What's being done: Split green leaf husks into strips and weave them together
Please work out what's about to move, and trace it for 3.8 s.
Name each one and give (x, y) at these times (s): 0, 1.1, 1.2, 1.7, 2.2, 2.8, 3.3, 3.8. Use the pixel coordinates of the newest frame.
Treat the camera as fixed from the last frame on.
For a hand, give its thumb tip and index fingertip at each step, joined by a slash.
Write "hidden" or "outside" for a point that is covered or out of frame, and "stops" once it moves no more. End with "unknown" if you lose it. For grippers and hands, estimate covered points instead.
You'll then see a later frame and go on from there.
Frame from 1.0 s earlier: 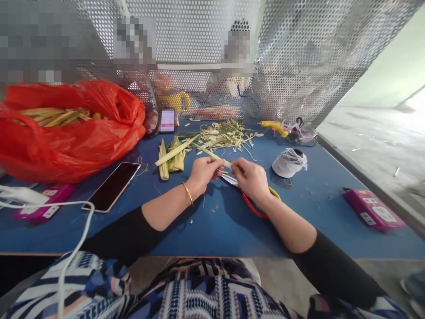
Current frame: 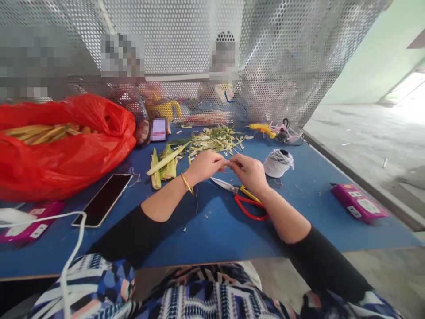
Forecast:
pale green leaf strip: (226, 161) (202, 153) (202, 152) (203, 153) (207, 156) (209, 158) (214, 159) (218, 160)
scissors with red and yellow handles: (243, 197) (237, 190) (236, 185) (240, 170) (232, 178) (232, 176) (233, 182) (230, 193)
left hand: (229, 162)/(227, 170) (202, 154)/(201, 160) (201, 154)/(201, 160) (198, 156)/(201, 161) (203, 158)/(205, 166) (205, 159)/(207, 167) (209, 158)/(210, 165) (209, 163)/(212, 163)
right hand: (229, 163)/(230, 167) (244, 195)/(241, 188) (242, 190)/(239, 180) (232, 176)/(233, 168) (223, 184)/(228, 175) (224, 178)/(227, 178) (226, 168)/(225, 164) (224, 155)/(225, 159)

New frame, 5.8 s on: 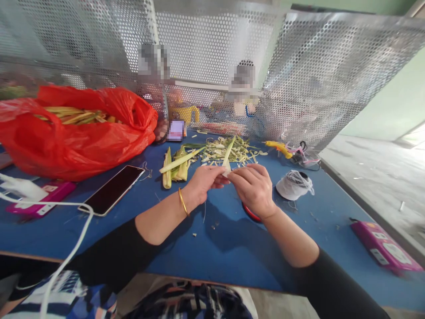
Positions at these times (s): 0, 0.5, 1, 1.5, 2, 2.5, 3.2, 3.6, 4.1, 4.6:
pale green leaf strip: (227, 159) (240, 155) (245, 168) (243, 183) (233, 184) (235, 176) (239, 176) (242, 179) (242, 181) (236, 184)
left hand: (228, 169)/(229, 173) (230, 172)/(228, 172) (229, 171)/(227, 172) (236, 175)/(231, 174) (239, 175)/(231, 176) (226, 177)/(226, 175) (234, 174)/(230, 175) (236, 175)/(230, 176) (237, 176)/(231, 177) (239, 180)/(231, 178)
right hand: (233, 177)/(225, 179) (230, 175)/(225, 177) (230, 173)/(231, 178) (231, 175)/(237, 171) (232, 177)/(238, 174) (229, 175)/(232, 182) (232, 173)/(235, 179) (231, 173)/(235, 179) (231, 174)/(237, 172) (232, 178)/(235, 174)

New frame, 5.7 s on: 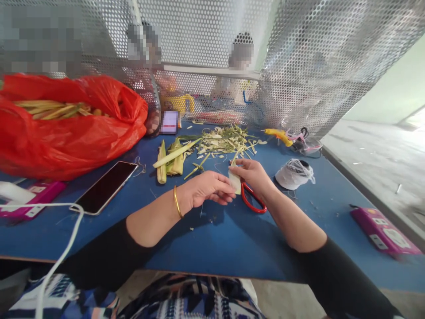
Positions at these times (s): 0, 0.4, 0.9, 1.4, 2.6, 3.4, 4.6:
pale green leaf strip: (234, 178) (220, 153) (223, 152) (238, 170) (232, 164) (228, 171) (220, 152)
left hand: (237, 192)/(234, 189) (226, 170)/(224, 170) (224, 169)/(224, 170) (229, 167)/(228, 170) (228, 168)/(224, 172) (225, 168)/(225, 171) (224, 166)/(224, 170)

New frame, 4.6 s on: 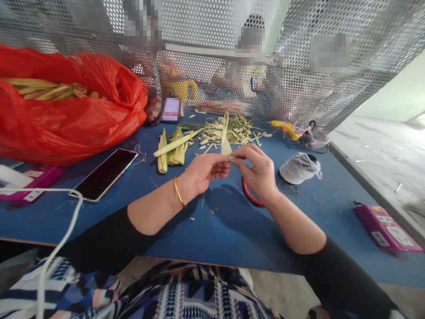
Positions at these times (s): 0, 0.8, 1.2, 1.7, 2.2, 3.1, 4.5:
pale green leaf strip: (225, 142) (246, 148) (234, 157) (228, 157) (245, 146) (241, 144) (243, 149)

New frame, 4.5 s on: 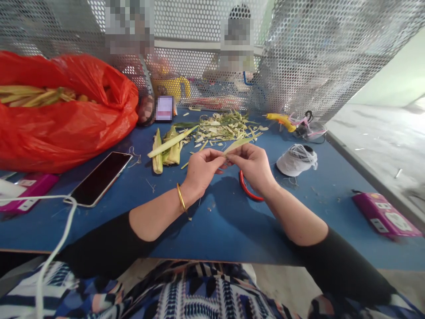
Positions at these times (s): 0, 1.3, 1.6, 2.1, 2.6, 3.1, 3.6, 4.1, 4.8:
pale green leaf strip: (236, 144) (224, 142) (227, 143) (229, 144) (222, 142) (235, 148) (223, 143) stops
left hand: (228, 159)/(226, 158) (225, 152)/(222, 155) (226, 154)/(223, 154) (228, 155)/(225, 156) (227, 152)/(221, 154) (229, 154)/(225, 154) (225, 149)/(222, 157) stops
right hand: (227, 156)/(228, 158) (225, 154)/(226, 156) (227, 153)/(228, 156) (229, 153)/(230, 156) (227, 154)/(226, 158) (228, 153)/(235, 149) (227, 153)/(228, 156) (228, 153)/(229, 157) (225, 155)/(223, 159)

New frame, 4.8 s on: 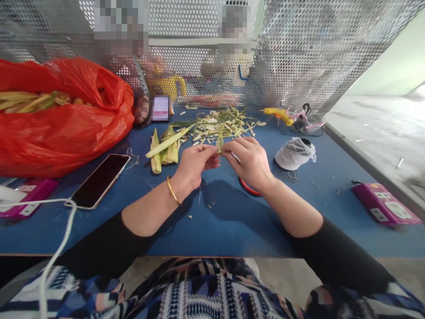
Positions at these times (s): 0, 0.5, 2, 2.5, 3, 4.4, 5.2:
pale green leaf strip: (220, 142) (224, 142) (217, 141) (209, 129) (202, 125) (212, 137) (210, 152)
scissors with red and yellow handles: (246, 185) (246, 185) (248, 169) (247, 157) (242, 161) (242, 161) (258, 171)
left hand: (223, 147)/(217, 151) (226, 147)/(222, 151) (211, 144)/(211, 147) (204, 134)/(203, 137) (197, 131)/(197, 132) (210, 134)/(209, 136) (211, 151)/(206, 152)
right hand: (222, 152)/(220, 156) (226, 150)/(225, 156) (253, 176)/(252, 165) (240, 165)/(238, 153) (229, 174)/(233, 155) (244, 164)/(245, 158) (209, 153)/(211, 154)

